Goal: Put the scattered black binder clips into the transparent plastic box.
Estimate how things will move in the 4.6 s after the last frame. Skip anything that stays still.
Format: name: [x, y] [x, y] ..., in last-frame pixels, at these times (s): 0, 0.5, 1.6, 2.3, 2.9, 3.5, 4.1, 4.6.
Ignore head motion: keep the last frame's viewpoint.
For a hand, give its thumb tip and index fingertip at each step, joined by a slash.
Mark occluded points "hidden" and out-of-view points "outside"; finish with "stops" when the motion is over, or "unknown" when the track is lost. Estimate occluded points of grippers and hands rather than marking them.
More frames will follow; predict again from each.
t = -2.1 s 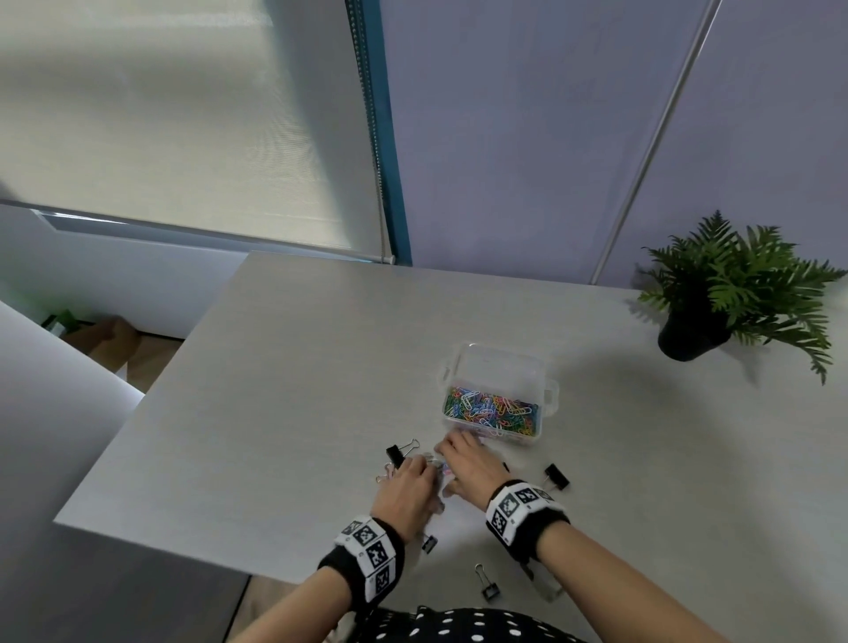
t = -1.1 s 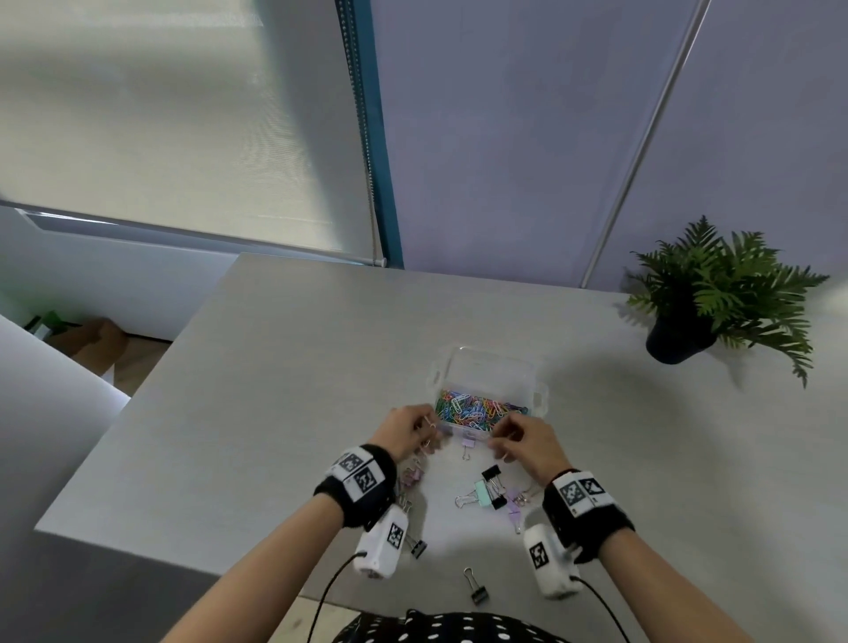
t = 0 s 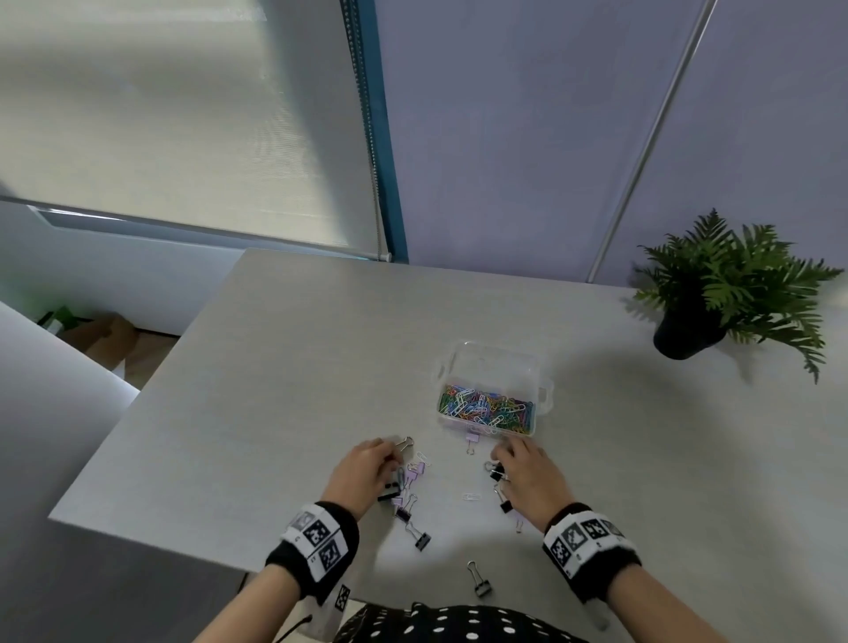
left hand: [391, 458]/[400, 458] [403, 480]/[402, 463] [376, 466]/[374, 459] [365, 467]/[365, 464] [369, 480]/[376, 470] [362, 485]/[379, 484] [379, 491]/[383, 491] [377, 487]/[383, 487]
right hand: [505, 481]/[495, 459] [473, 491]/[469, 486] [424, 461]/[416, 457] [421, 466]/[412, 466] [435, 465]/[419, 458] [497, 397]/[494, 394] [403, 499]/[400, 484] [471, 529]/[451, 507]

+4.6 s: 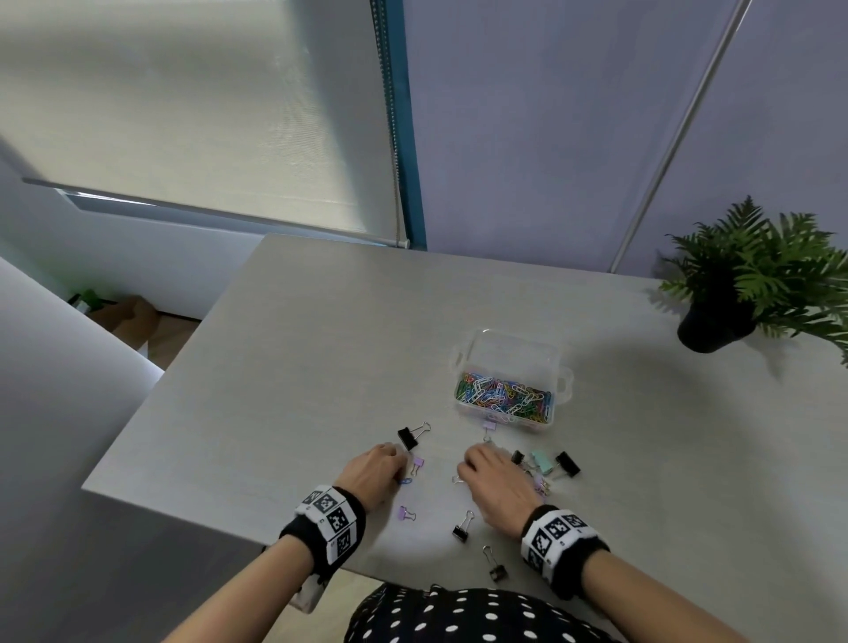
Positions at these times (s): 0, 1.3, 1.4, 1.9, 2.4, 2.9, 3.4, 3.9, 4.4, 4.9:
large black binder clip: [408, 437] [408, 437] [408, 437] [408, 437] [413, 421] [449, 385] [489, 344] stops
large black binder clip: [567, 464] [567, 464] [567, 464] [567, 464] [567, 464] [567, 464] [567, 464] [567, 464] [555, 481] [532, 413]
large black binder clip: hidden [552, 418] [566, 386] [500, 368] stops
left hand: [394, 470]/[400, 470] [466, 370]/[474, 374] [465, 381]/[475, 386] [414, 424]/[418, 397] [425, 424]/[420, 411] [500, 358]/[494, 343] [460, 466]/[467, 442] [485, 475]/[518, 452] [492, 464]/[506, 451] [463, 520]/[488, 481]
right hand: [486, 515]/[467, 492] [544, 425]/[532, 418] [558, 393]/[550, 383] [532, 363]/[527, 344] [547, 472]/[545, 433] [540, 474]/[534, 453] [540, 411]/[544, 403] [526, 371]/[525, 362] [550, 496]/[547, 470] [536, 355]/[539, 349]

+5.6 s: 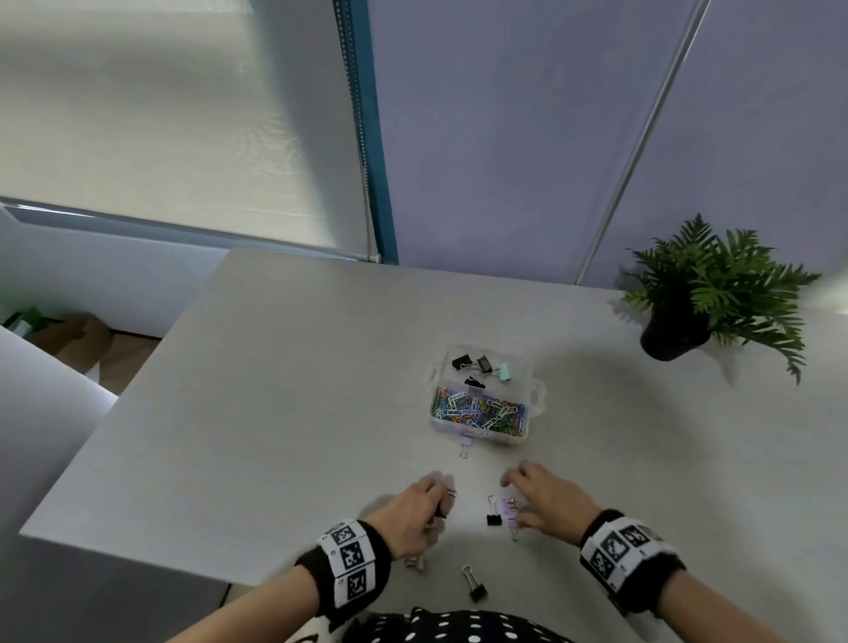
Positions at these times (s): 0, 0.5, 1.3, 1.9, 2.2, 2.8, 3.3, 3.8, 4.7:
small black binder clip: [441, 512] [443, 508] [447, 502] [447, 502] [447, 502] [447, 502] [447, 502] [447, 502] [462, 519]
purple binder clip: [511, 522] [511, 522] [511, 522] [511, 522] [511, 522] [497, 508] hidden hidden hidden
purple binder clip: [509, 505] [511, 508] [510, 419] [509, 359] hidden hidden hidden hidden hidden
left hand: [434, 514]/[444, 501] [438, 537]/[453, 508] [470, 360]/[474, 350] [441, 454]/[448, 427] [443, 536]/[445, 459] [426, 508]/[429, 487] [424, 500]/[429, 483] [401, 494]/[407, 492] [453, 385]/[461, 372]
right hand: [512, 519]/[504, 482] [509, 512]/[506, 503] [522, 466]/[520, 472] [505, 351]/[501, 347] [491, 395]/[479, 387] [496, 522]/[490, 499] [488, 492]/[488, 483] [494, 357]/[498, 366] [454, 522]/[450, 505]

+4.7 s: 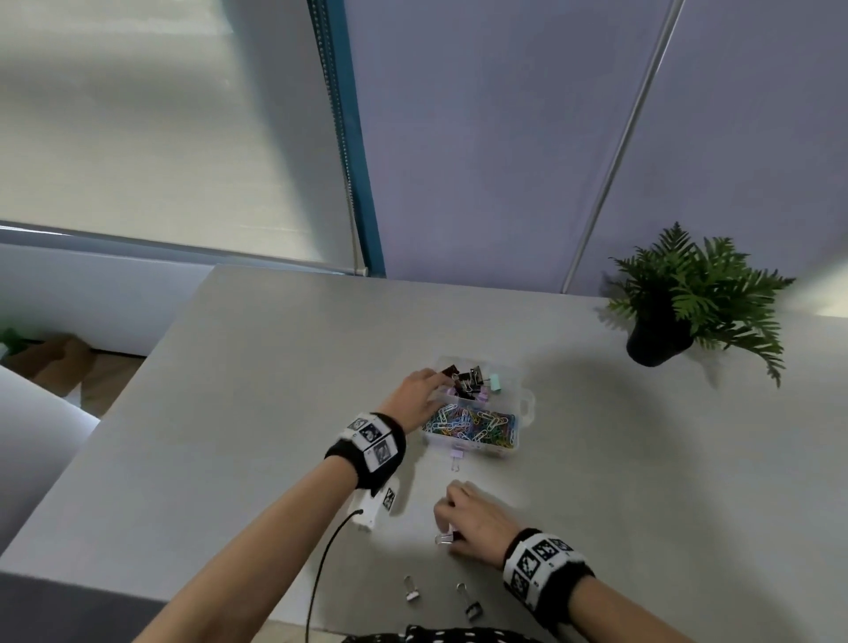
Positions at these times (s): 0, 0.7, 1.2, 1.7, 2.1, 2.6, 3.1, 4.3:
transparent plastic box: [474, 407] [474, 407] [474, 407] [474, 407] [474, 407] [473, 404] [463, 482] [453, 493]
small black binder clip: [456, 534] [507, 523] [505, 365] hidden hidden hidden hidden hidden
purple binder clip: [457, 455] [457, 455] [457, 455] [466, 477] [474, 495] [484, 518] hidden hidden
left hand: [443, 398]/[451, 385] [427, 605]/[422, 589] [462, 585]/[482, 586] [453, 584]/[461, 586] [454, 397]/[455, 398] [427, 390]/[415, 362] [413, 467]/[408, 445] [402, 488]/[401, 468]
right hand: [448, 538]/[443, 520] [508, 530]/[499, 524] [507, 364]/[509, 357] [464, 484]/[439, 473] [493, 540]/[464, 505] [495, 519]/[490, 512] [484, 447]/[479, 438] [507, 509]/[474, 513]

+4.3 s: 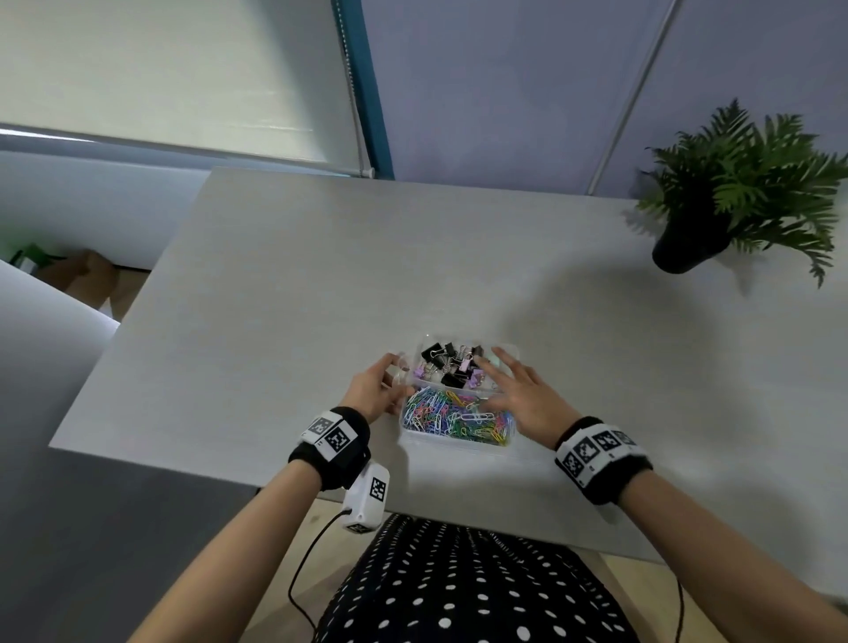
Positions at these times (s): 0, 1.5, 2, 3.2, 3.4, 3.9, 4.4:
transparent plastic box: [457, 391] [457, 387] [459, 389] [482, 377] [489, 363] [494, 346] [494, 345]
left hand: [408, 386]/[407, 368] [409, 386]/[406, 365] [409, 385]/[407, 366] [420, 369]/[423, 368] [432, 353]/[432, 351] [440, 336]/[439, 333] [440, 336]/[438, 333]
right hand: [510, 406]/[477, 410] [465, 418]/[442, 428] [486, 402]/[445, 398] [535, 376]/[540, 378] [547, 365]/[550, 365] [557, 354]/[552, 344] [556, 351]/[552, 344]

